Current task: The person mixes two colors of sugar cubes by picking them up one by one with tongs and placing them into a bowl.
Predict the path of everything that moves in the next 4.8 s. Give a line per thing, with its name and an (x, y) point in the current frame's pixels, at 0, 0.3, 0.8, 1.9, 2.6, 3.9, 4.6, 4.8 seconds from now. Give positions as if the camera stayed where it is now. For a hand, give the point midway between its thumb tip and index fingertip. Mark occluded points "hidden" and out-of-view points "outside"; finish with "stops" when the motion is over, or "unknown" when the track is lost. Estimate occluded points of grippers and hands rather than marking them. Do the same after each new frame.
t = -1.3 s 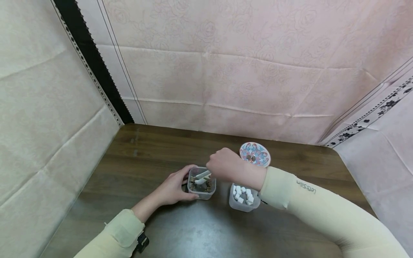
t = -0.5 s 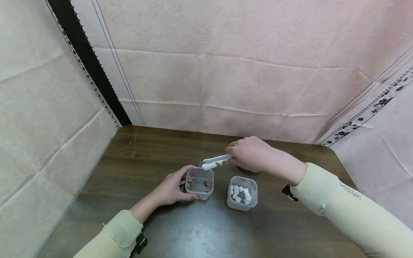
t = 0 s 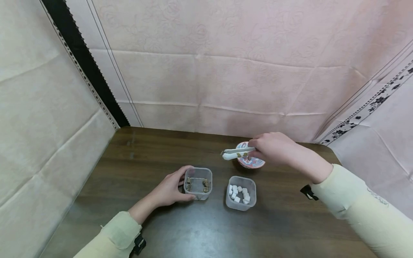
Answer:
white tongs: (242, 151) (255, 149) (258, 151) (229, 163) (204, 177) stops
brown sugar cube: (223, 153) (237, 150) (245, 153) hidden hidden hidden hidden hidden
right hand: (250, 155) (262, 152) (264, 153) (237, 164) (213, 175) (207, 177) stops

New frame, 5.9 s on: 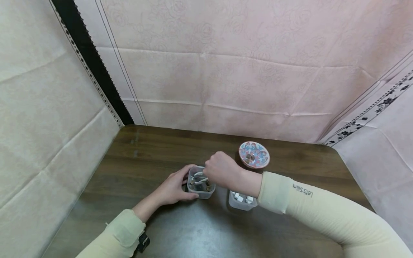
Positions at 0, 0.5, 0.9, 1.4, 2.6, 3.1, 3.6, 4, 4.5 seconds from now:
white tongs: (202, 177) (199, 178) (198, 178) (199, 178) (230, 159) (260, 151) (267, 154) (266, 155) (257, 153)
brown sugar cube: hidden (193, 181) (193, 181) (194, 181) (215, 161) (245, 151) (253, 155) hidden hidden
right hand: (212, 173) (207, 173) (206, 173) (207, 171) (242, 161) (271, 155) (275, 158) (274, 159) (267, 158)

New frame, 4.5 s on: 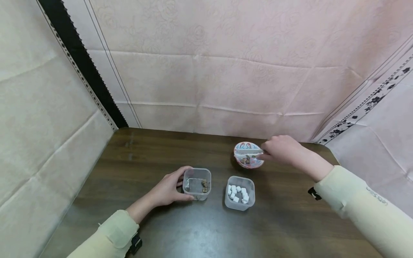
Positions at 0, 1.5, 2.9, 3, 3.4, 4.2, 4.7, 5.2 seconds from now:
white tongs: (252, 153) (200, 181) (197, 179) (197, 179) (197, 179) (220, 167) (245, 158) (263, 153)
brown sugar cube: (187, 186) hidden hidden hidden (189, 183) (204, 169) (227, 158) (246, 152)
right hand: (261, 158) (209, 183) (205, 180) (205, 180) (205, 179) (232, 171) (256, 164) (270, 159)

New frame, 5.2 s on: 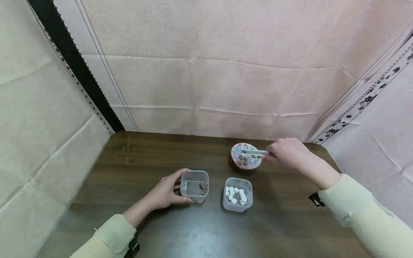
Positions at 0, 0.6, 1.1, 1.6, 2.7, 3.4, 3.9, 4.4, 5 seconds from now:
white tongs: (259, 153) (259, 155) (259, 154) (247, 154) (205, 177) (199, 183) (199, 180) (200, 180) (196, 180)
right hand: (267, 160) (266, 161) (266, 159) (256, 160) (217, 181) (207, 184) (207, 180) (207, 182) (204, 179)

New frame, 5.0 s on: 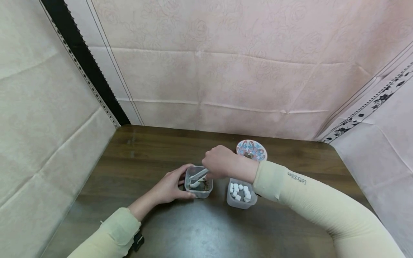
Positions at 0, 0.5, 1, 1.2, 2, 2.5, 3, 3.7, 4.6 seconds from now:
white tongs: (201, 176) (204, 172) (202, 176) (201, 177) (208, 172) (228, 161) (252, 152) (267, 150) (268, 150)
brown sugar cube: hidden hidden hidden hidden (196, 176) (212, 163) (236, 151) (253, 151) (252, 154)
right hand: (208, 175) (212, 172) (209, 175) (208, 175) (217, 174) (240, 164) (263, 157) (275, 155) (273, 155)

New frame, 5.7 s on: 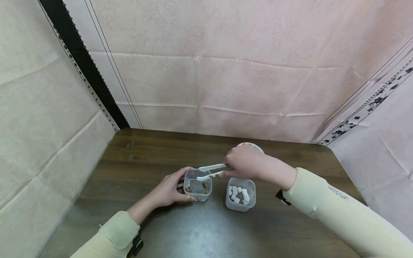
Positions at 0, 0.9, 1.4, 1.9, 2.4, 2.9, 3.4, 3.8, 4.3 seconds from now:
white tongs: (216, 171) (199, 181) (197, 181) (204, 175) (227, 165) (248, 154) (258, 149) (258, 151) (255, 152)
brown sugar cube: (188, 188) (188, 188) (188, 187) (191, 179) (211, 167) (231, 154) (243, 149) (245, 152) hidden
right hand: (227, 174) (206, 181) (206, 182) (214, 178) (239, 169) (258, 160) (266, 154) (265, 156) (262, 157)

